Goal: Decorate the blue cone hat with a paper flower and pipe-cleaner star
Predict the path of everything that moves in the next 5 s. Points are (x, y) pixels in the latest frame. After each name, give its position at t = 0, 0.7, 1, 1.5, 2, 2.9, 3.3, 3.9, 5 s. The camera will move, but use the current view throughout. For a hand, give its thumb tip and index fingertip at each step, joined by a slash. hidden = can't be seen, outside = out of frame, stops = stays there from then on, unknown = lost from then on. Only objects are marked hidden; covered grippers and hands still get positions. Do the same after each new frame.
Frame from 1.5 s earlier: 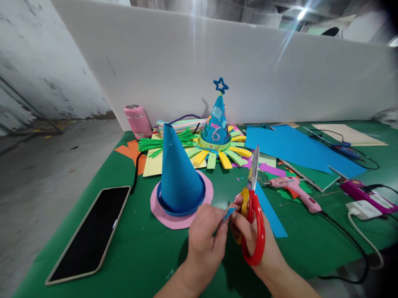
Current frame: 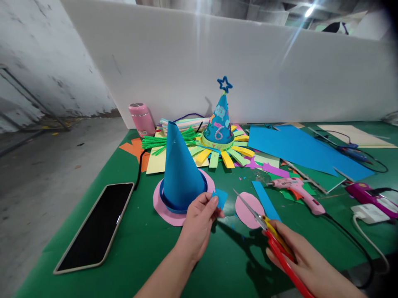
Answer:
red and yellow scissors: (271, 233) (263, 245) (262, 244) (262, 244) (266, 244) (271, 247) (273, 248) (274, 249) (254, 204)
small blue paper flower cutout: (220, 199) (217, 198) (217, 197) (217, 197) (217, 197) (222, 201) (224, 203) (225, 205) (227, 204)
left hand: (219, 197)/(219, 205) (217, 196)/(214, 203) (217, 196)/(214, 203) (216, 196)/(215, 204) (216, 195)/(216, 203) (221, 199)/(221, 207) (222, 201)/(223, 206) (225, 202)/(223, 208) (225, 204)/(225, 211)
right hand: (267, 245)/(259, 225) (268, 265)/(256, 244) (267, 261)/(255, 242) (268, 260)/(257, 241) (275, 263)/(262, 243) (279, 264)/(270, 256) (282, 267)/(272, 257) (283, 266)/(272, 253) (235, 206)/(239, 203)

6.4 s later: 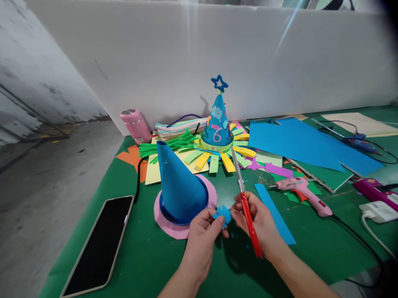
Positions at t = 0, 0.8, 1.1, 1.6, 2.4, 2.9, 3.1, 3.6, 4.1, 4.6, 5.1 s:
red and yellow scissors: (244, 200) (271, 260) (268, 259) (269, 257) (266, 257) (266, 258) (262, 255) (261, 251) stops
small blue paper flower cutout: (223, 216) (217, 211) (217, 212) (217, 211) (216, 211) (214, 211) (212, 209) stops
left hand: (226, 216)/(223, 221) (217, 212)/(216, 217) (216, 212)/(214, 217) (216, 212)/(214, 217) (217, 211)/(213, 216) (214, 211)/(211, 219) (212, 209)/(211, 216) stops
right hand: (226, 212)/(236, 203) (278, 284)/(265, 257) (280, 280)/(262, 255) (280, 274)/(266, 256) (276, 277)/(273, 279) (276, 277)/(262, 256) (267, 277)/(259, 266) (263, 270)/(251, 249) (263, 270)/(250, 246) (263, 270)/(249, 246) (262, 267)/(249, 241)

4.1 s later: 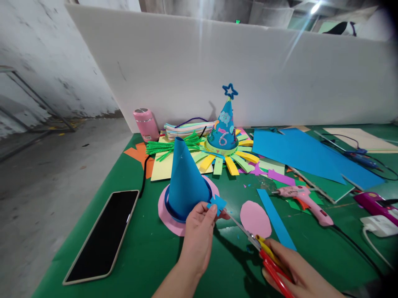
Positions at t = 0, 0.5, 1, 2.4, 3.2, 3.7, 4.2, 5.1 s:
red and yellow scissors: (262, 250) (262, 250) (263, 250) (258, 214) (259, 212) (260, 211) (259, 211) (258, 208)
small blue paper flower cutout: (218, 204) (218, 204) (218, 204) (231, 215) (232, 216) (232, 218) (230, 215) (232, 219)
left hand: (216, 206)/(217, 212) (216, 205)/(217, 210) (217, 206)/(218, 211) (232, 217)/(230, 223) (235, 220)/(234, 223) (236, 223)/(236, 227) (232, 217)/(231, 220) (236, 220)/(235, 223)
right hand: (266, 269)/(253, 246) (266, 269)/(252, 246) (264, 266)/(251, 241) (234, 221)/(244, 214) (237, 218)/(243, 210) (239, 216)/(245, 209) stops

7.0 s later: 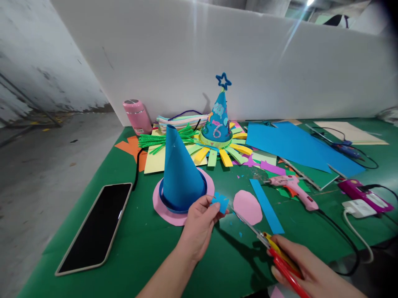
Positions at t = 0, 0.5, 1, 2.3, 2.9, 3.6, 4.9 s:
red and yellow scissors: (271, 249) (264, 247) (261, 247) (259, 245) (264, 247) (274, 247) hidden
right hand: (275, 268)/(265, 248) (266, 265)/(262, 257) (263, 264)/(264, 260) (259, 260)/(264, 262) (266, 263)/(266, 260) (275, 265)/(273, 259) unknown

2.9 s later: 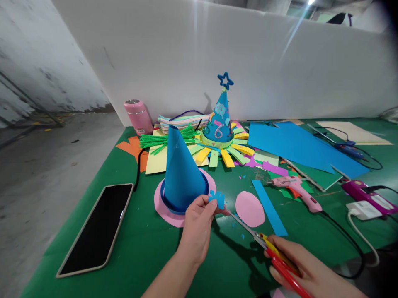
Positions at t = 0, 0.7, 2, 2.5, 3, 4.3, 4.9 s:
red and yellow scissors: (268, 249) (278, 250) hidden (278, 250) (277, 249) hidden (259, 208)
small blue paper flower cutout: (217, 199) (225, 205) (226, 207) (225, 206) (223, 205) (229, 213) (231, 212)
left hand: (218, 199)/(218, 205) (226, 205)/(224, 209) (227, 207)/(224, 211) (226, 206)/(224, 211) (223, 204)/(223, 210) (231, 215)/(233, 218) (236, 213)/(231, 217)
right hand: (270, 266)/(270, 263) (280, 269)/(278, 262) unknown

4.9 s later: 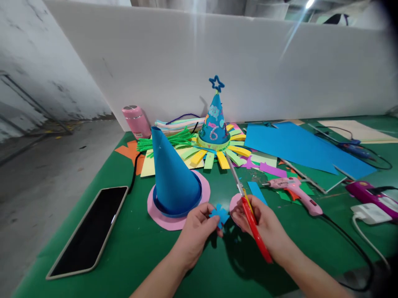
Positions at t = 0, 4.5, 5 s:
small blue paper flower cutout: (219, 215) (212, 198) (213, 198)
left hand: (224, 216)/(219, 220) (214, 199)/(212, 205) (215, 201)/(211, 205)

